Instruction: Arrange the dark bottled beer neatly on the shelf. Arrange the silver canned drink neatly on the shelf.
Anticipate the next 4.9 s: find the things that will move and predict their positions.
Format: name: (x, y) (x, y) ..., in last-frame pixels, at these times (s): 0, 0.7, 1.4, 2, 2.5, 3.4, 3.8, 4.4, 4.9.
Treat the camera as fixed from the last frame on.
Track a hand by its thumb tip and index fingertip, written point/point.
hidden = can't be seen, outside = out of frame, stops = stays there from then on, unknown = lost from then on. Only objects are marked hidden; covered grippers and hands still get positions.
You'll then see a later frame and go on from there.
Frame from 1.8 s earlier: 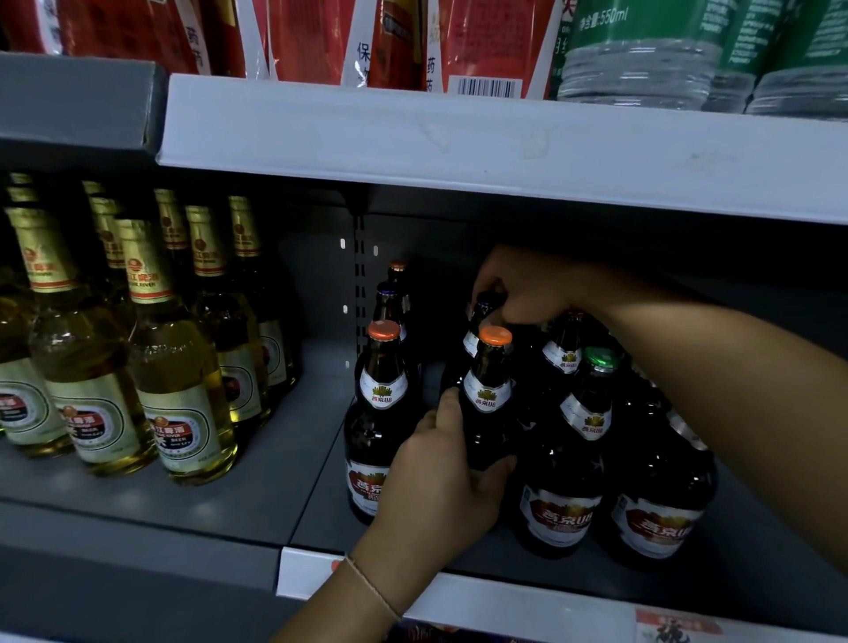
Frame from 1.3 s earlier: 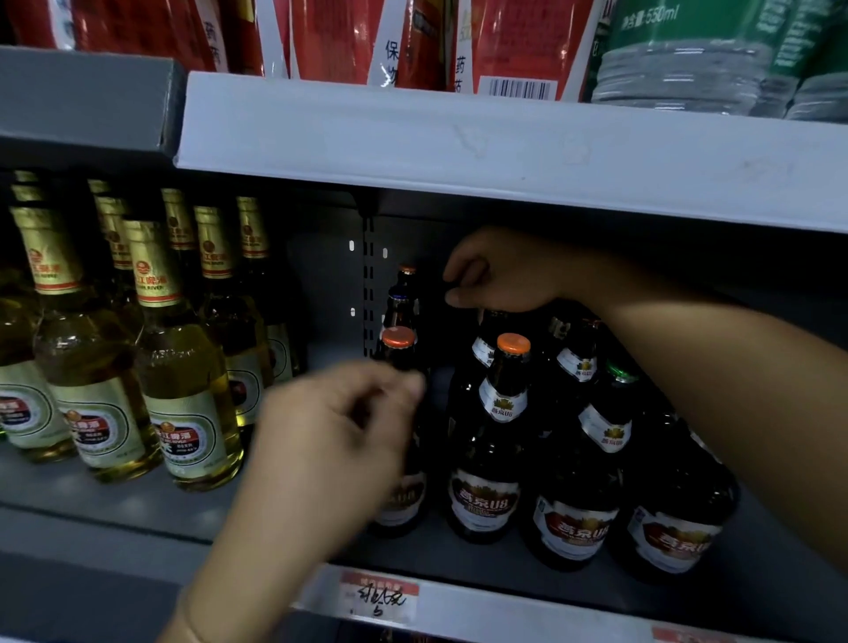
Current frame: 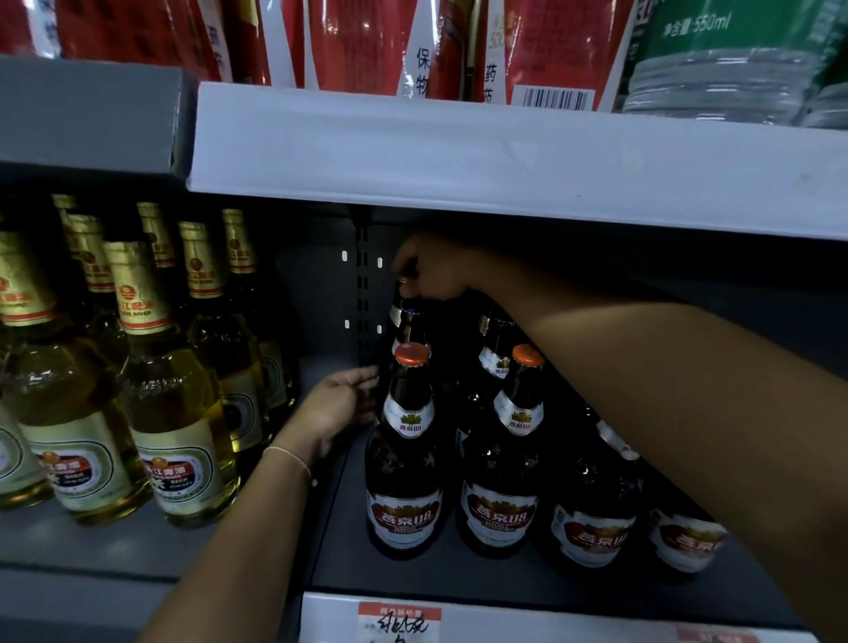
dark beer bottle with orange cap: (395, 347) (401, 342) (408, 333) (414, 326) stops
dark beer bottle with blue cap: (407, 338) (407, 338) (393, 386) (398, 368) stops
left hand: (365, 394)/(380, 378) (389, 390)/(404, 390) (383, 429)/(394, 402) (333, 367)/(351, 378) (586, 344)/(614, 320) outside outside outside outside
right hand: (403, 288)/(402, 279) (421, 275)/(423, 276) (407, 330)/(412, 322) (426, 292)/(422, 277) (577, 292)/(549, 269) outside outside outside outside

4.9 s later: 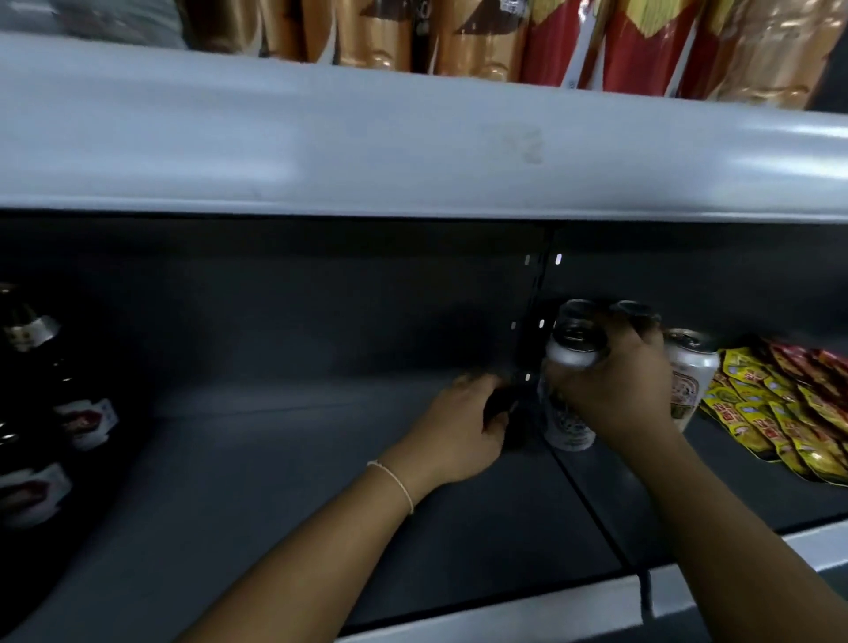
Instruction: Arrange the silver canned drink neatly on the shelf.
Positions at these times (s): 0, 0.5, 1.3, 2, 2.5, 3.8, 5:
silver drink can: (572, 387) (272, 400) (171, 382) (185, 380) (186, 364) stops
silver drink can: (686, 378) (686, 378) (686, 378) (686, 378) (686, 378) (543, 377) (190, 421)
left hand: (508, 411)/(511, 384) (314, 452)/(284, 407) (194, 433)/(169, 396) (198, 456)/(163, 403) (288, 366)/(278, 315) (499, 423)/(480, 356) (158, 505)/(157, 430)
right hand: (549, 351)/(576, 311) (251, 376)/(289, 305) (119, 373)/(164, 316) (133, 369)/(186, 308) (348, 321)/(372, 279) (514, 377)/(553, 339) (99, 434)/(144, 393)

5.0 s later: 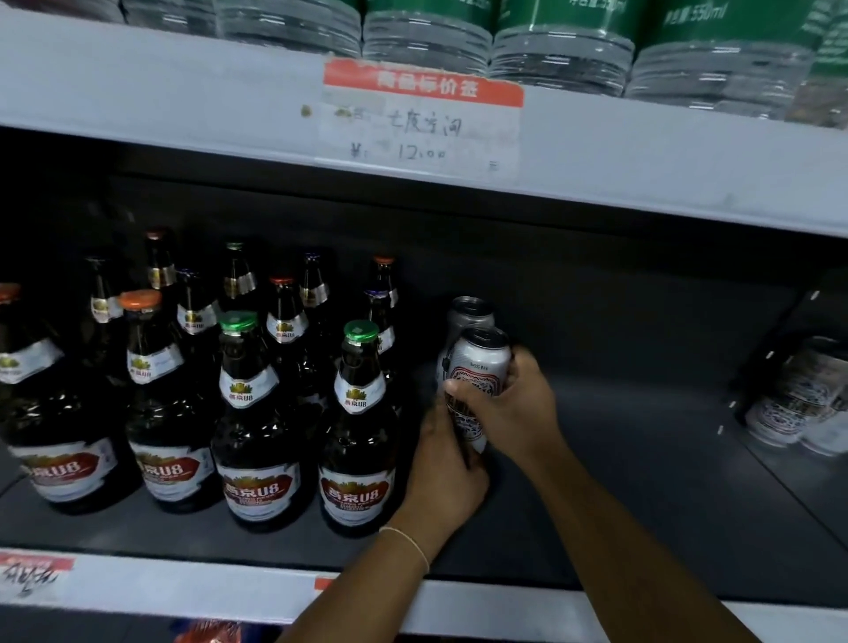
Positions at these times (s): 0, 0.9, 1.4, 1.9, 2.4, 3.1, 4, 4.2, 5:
silver drink can: (474, 388) (474, 388) (473, 386) (471, 364) stops
silver drink can: (799, 394) (799, 394) (799, 394) (799, 394) (806, 393) (786, 396) (562, 386) (510, 402) (485, 420)
left hand: (475, 451)/(461, 391) (453, 463)/(446, 402) (454, 459)/(444, 397) (638, 383)/(649, 341) (749, 401)/(746, 363) (756, 411)/(745, 400) (586, 390)/(547, 341) (528, 423)/(486, 364) (464, 440)/(457, 407)
right hand: (447, 386)/(482, 360) (468, 448)/(475, 403) (464, 443)/(473, 393) (674, 381)/(694, 359) (815, 363)/(846, 343) (786, 358)/(804, 371) (548, 475)/(554, 419) (491, 496)/(500, 439) (470, 485)/(476, 444)

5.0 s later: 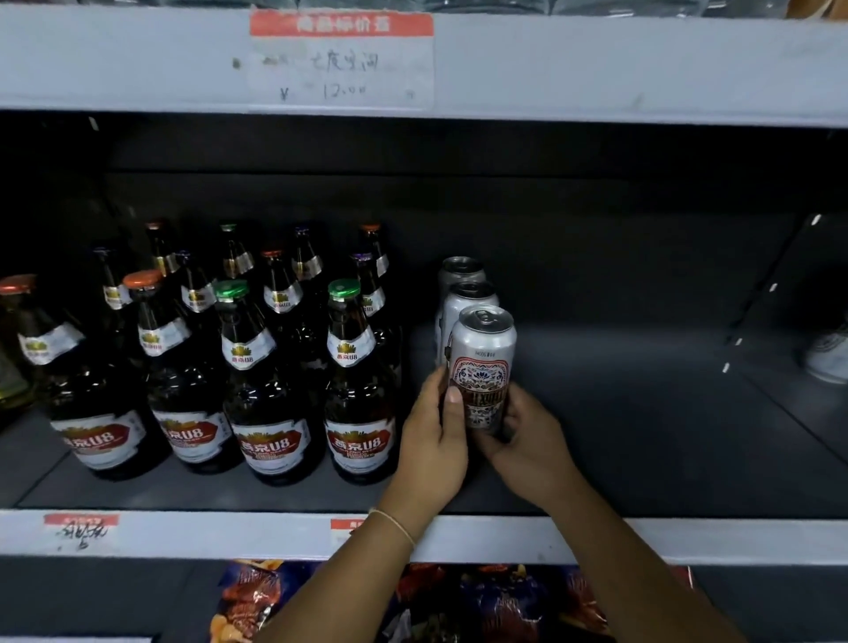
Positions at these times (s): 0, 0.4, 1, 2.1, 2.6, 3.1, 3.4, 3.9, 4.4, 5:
silver drink can: (831, 353) (831, 353) (831, 353) (831, 330) (735, 333) (621, 321) (573, 317) (502, 380) (484, 409) (490, 407)
left hand: (457, 388)/(452, 361) (455, 393)/(457, 369) (553, 379)/(552, 358) outside/(843, 310) (751, 314)/(767, 356) (651, 299)/(642, 309) (619, 339)/(578, 301) (491, 393)/(465, 336) (463, 421)/(454, 371) (474, 452)/(464, 409)
right hand: (471, 433)/(473, 394) (471, 434)/(473, 384) (538, 417)/(551, 355) (836, 312)/outside (787, 328)/(798, 316) (668, 364)/(687, 321) (581, 415)/(599, 370) (462, 483)/(485, 430) (449, 500)/(477, 444) (458, 488)/(485, 435)

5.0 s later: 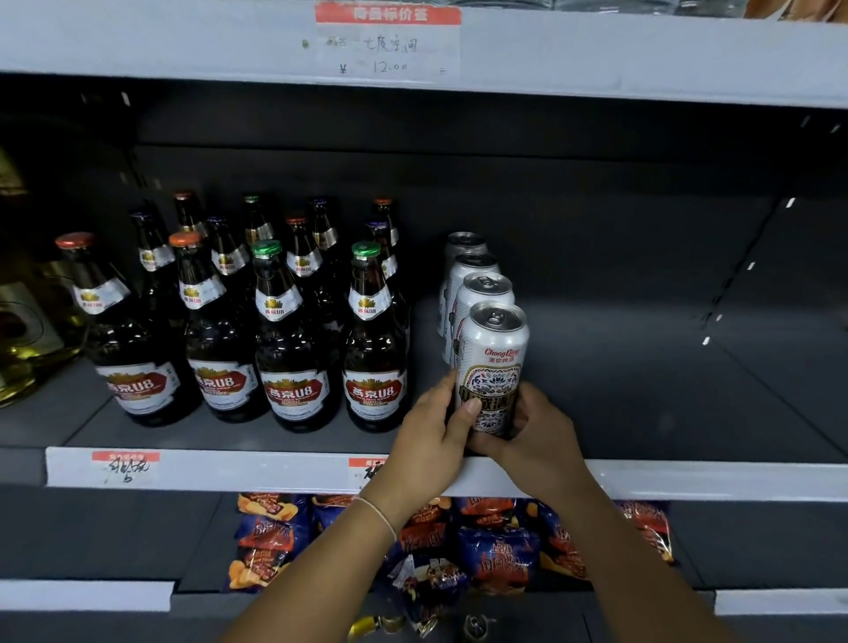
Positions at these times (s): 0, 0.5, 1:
silver drink can: (489, 371) (487, 380) (506, 394)

